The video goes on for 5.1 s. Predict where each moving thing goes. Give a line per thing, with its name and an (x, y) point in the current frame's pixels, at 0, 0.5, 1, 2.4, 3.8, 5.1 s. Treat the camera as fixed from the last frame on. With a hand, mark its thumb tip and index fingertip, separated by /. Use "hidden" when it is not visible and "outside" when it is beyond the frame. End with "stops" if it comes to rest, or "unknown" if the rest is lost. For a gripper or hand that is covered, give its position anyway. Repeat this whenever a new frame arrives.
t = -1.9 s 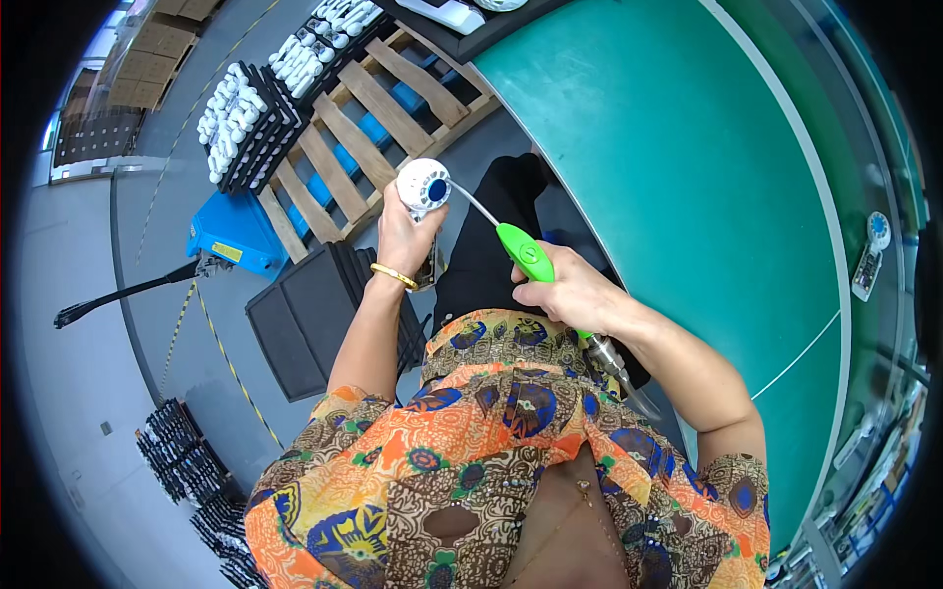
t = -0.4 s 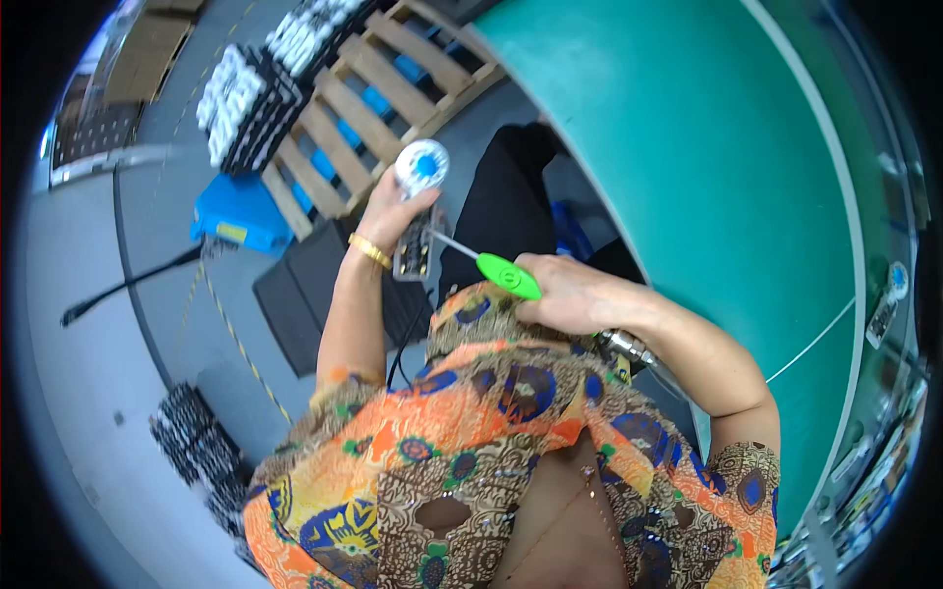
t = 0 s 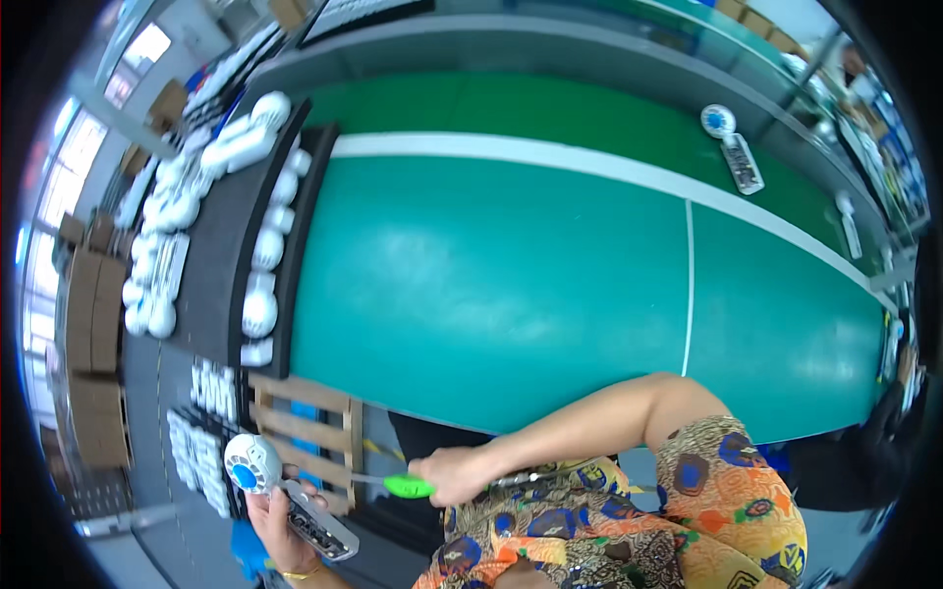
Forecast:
green air blow gun: (408, 486) (395, 480) hidden (405, 475) (415, 466) (420, 463)
white handheld fan with blue hub: (280, 490) (492, 135) (763, 170) stops
white handheld fan with blue hub: (236, 152) (236, 152) (236, 152) (198, 185) (360, 467) (364, 470)
left hand: (278, 483)/(268, 451) (509, 130)/(478, 86) (372, 74)/(389, 44) (193, 202)/(207, 188) (364, 454)/(347, 446) (371, 453)/(356, 447)
right hand: (439, 497)/(426, 482) (416, 490)/(398, 475) (412, 495)/(402, 471) (432, 486)/(416, 470) (434, 491)/(432, 473) (442, 485)/(438, 469)

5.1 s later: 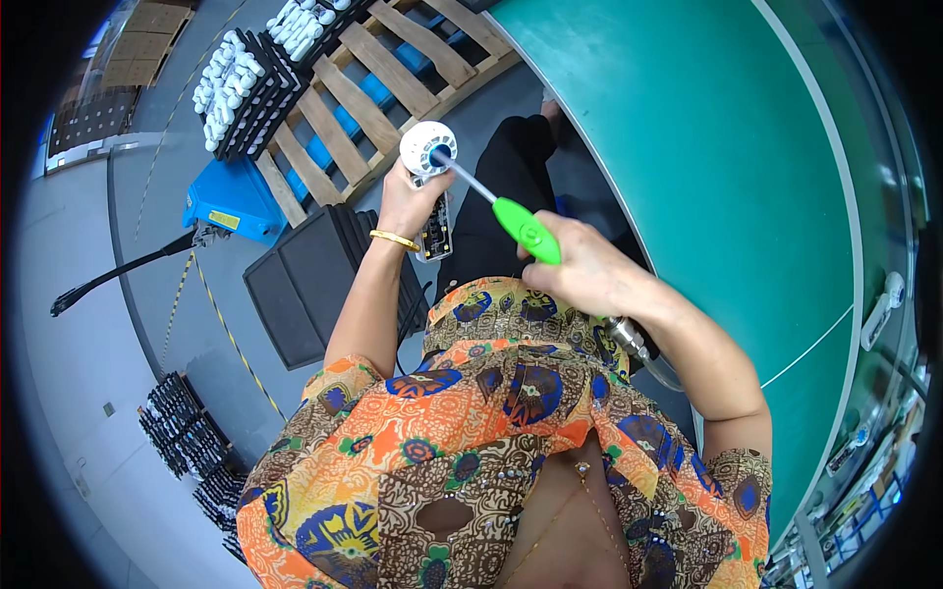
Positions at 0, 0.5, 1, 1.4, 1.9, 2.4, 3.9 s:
green air blow gun: (526, 231) (514, 283) (514, 294) (513, 272) (490, 227) hidden (517, 206)
white handheld fan with blue hub: (430, 184) (430, 189) (434, 201) (409, 192) (833, 94) hidden (909, 231)
left hand: (450, 173)/(437, 155) (449, 178)/(444, 172) (457, 196)/(452, 187) (424, 178)/(431, 171) (762, 76)/(742, 43) (858, 113)/(867, 86) unknown
right hand: (531, 275)/(535, 253) (537, 311)/(535, 287) (536, 318)/(532, 295) (534, 301)/(528, 278) (492, 282)/(489, 266) (533, 283)/(532, 275) (500, 252)/(500, 238)

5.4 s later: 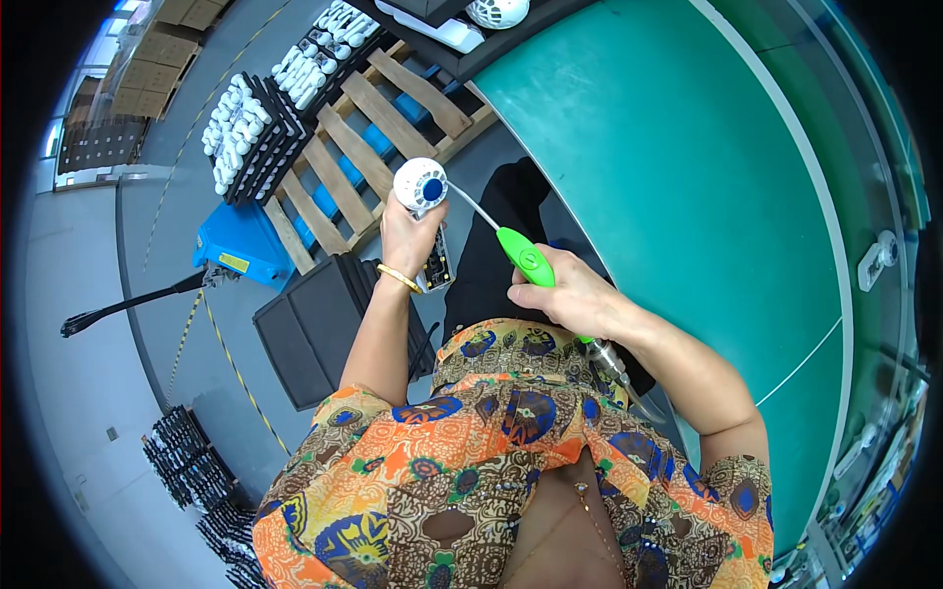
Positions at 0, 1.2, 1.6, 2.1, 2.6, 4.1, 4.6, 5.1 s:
green air blow gun: (526, 258) (525, 271) (515, 301) (501, 313) (469, 284) (516, 251) (528, 243) (519, 269)
white handheld fan with blue hub: (427, 218) (427, 218) (426, 226) (426, 226) (653, 28) (874, 200) stops
white handheld fan with pale blue hub: hidden hidden hidden hidden hidden outside (263, 75) (417, 231)
left hand: (441, 204)/(421, 187) (446, 207)/(430, 193) (448, 215)/(442, 203) (449, 220)/(443, 206) (477, 41)/(491, 21) outside (211, 62)/(234, 35) (385, 187)/(421, 176)
right hand: (512, 295)/(525, 284) (519, 310)/(528, 299) (518, 340)/(523, 321) (510, 346)/(520, 328) (485, 319)/(485, 298) (515, 285)/(524, 261) (514, 282)/(519, 260) (510, 311)/(514, 301)

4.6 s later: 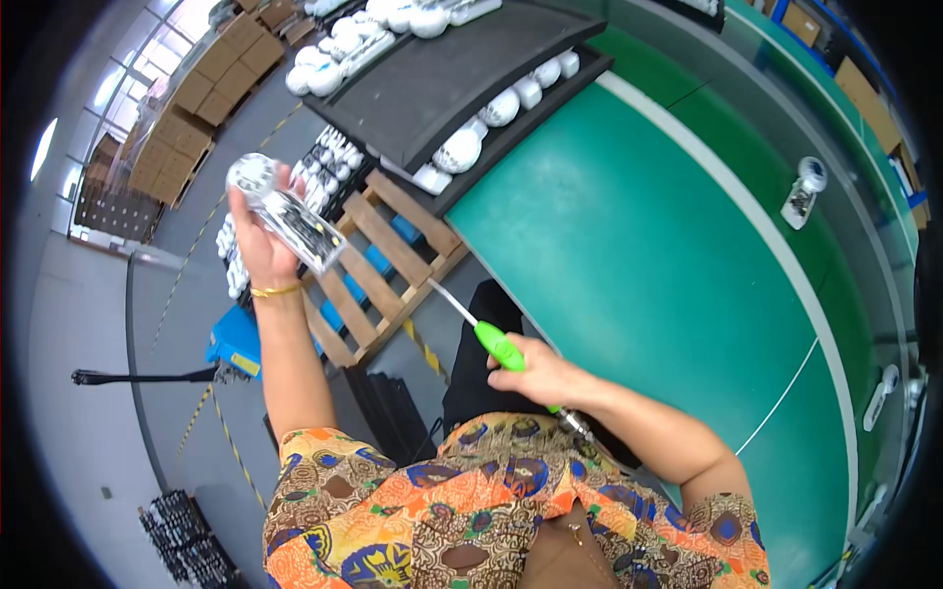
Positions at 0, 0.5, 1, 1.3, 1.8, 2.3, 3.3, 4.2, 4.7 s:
green air blow gun: (500, 348) (492, 370) (489, 372) (500, 366) (498, 366) (487, 413) (482, 430) (471, 353) hidden
white handheld fan with pale blue hub: (280, 208) (407, 345) (414, 348) (414, 349) (416, 352) (409, 352) (410, 365) (712, 195) (829, 229)
left hand: (239, 190)/(254, 167) (382, 307)/(411, 297) (398, 312)/(419, 303) (398, 314)/(419, 302) (404, 315)/(424, 303) (395, 314)/(417, 302) (399, 323)/(426, 321) (678, 187)/(681, 178) (749, 148)/(742, 111)
right hand: (490, 381)/(494, 363) (486, 404)/(491, 396) (484, 405)/(490, 393) (495, 399)/(503, 393) (493, 399)/(500, 389) (498, 438)/(503, 425) (496, 447)/(499, 430) (470, 393)/(473, 380) (476, 383)/(470, 367)

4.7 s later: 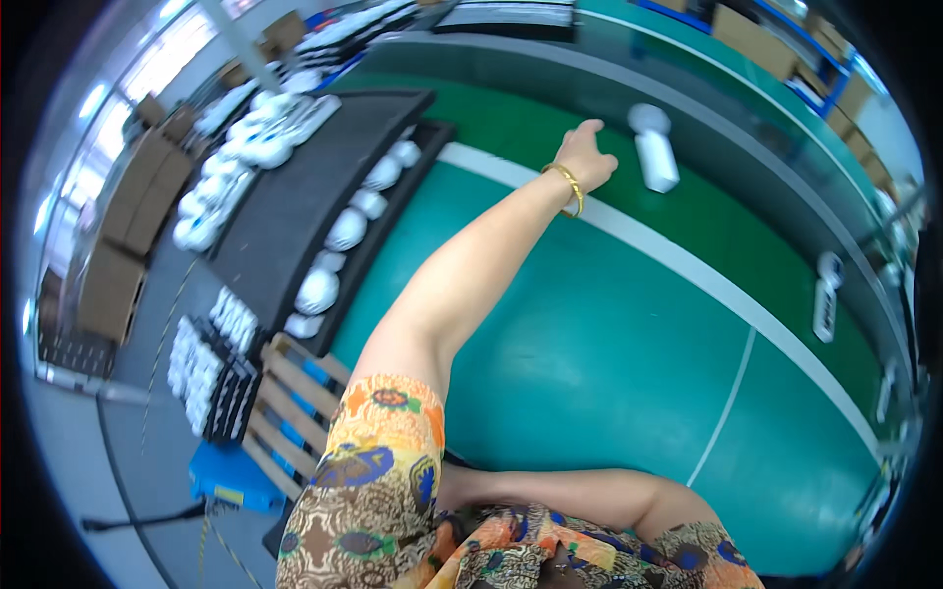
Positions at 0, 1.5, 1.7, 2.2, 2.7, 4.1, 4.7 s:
green air blow gun: hidden (411, 468) (410, 468) (411, 488) (414, 479) (429, 518) (434, 526)
white handheld fan with blue hub: hidden (165, 265) (217, 383) (361, 459) (368, 464) (365, 463) (378, 472)
left hand: (609, 162)/(592, 123) (118, 256)/(130, 235) (162, 365)/(194, 344) (302, 438)/(332, 433) (315, 441)/(335, 431) (316, 434)/(341, 434) (337, 438)/(363, 442)
right hand: (403, 500)/(395, 486) (417, 501)/(413, 481) (414, 504)/(411, 491) (416, 520)/(416, 508) (421, 509)/(422, 496) (444, 535)/(445, 521) (456, 540)/(456, 523)

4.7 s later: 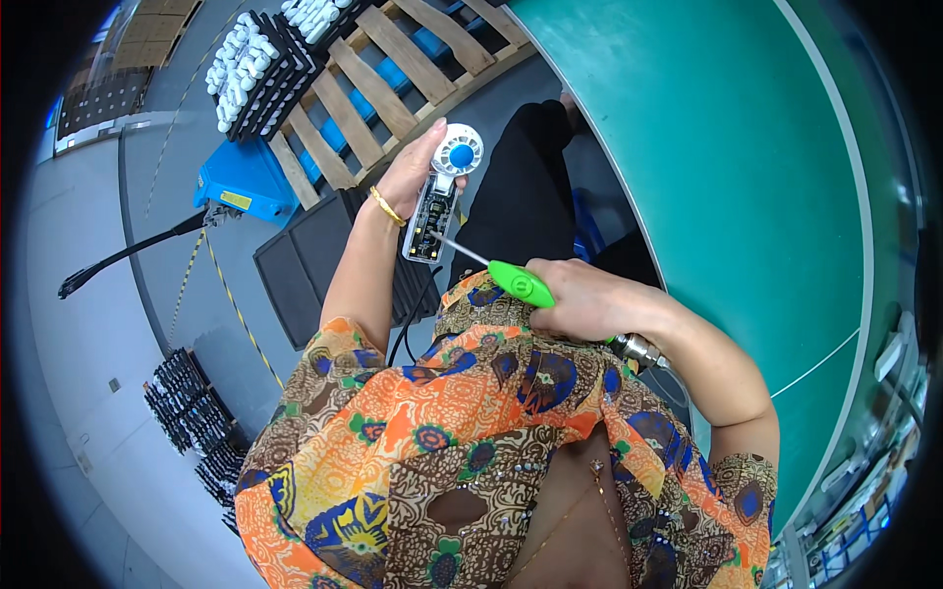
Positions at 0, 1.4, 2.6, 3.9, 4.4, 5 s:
green air blow gun: (520, 284) hidden (559, 200) hidden hidden (474, 162)
white handheld fan with blue hub: (442, 187) hidden (890, 223) stops
right hand: (542, 317)/(544, 293) (602, 179)/(610, 162) (537, 240)/(535, 218) outside (720, 568)/(725, 570) (482, 211)/(490, 210)

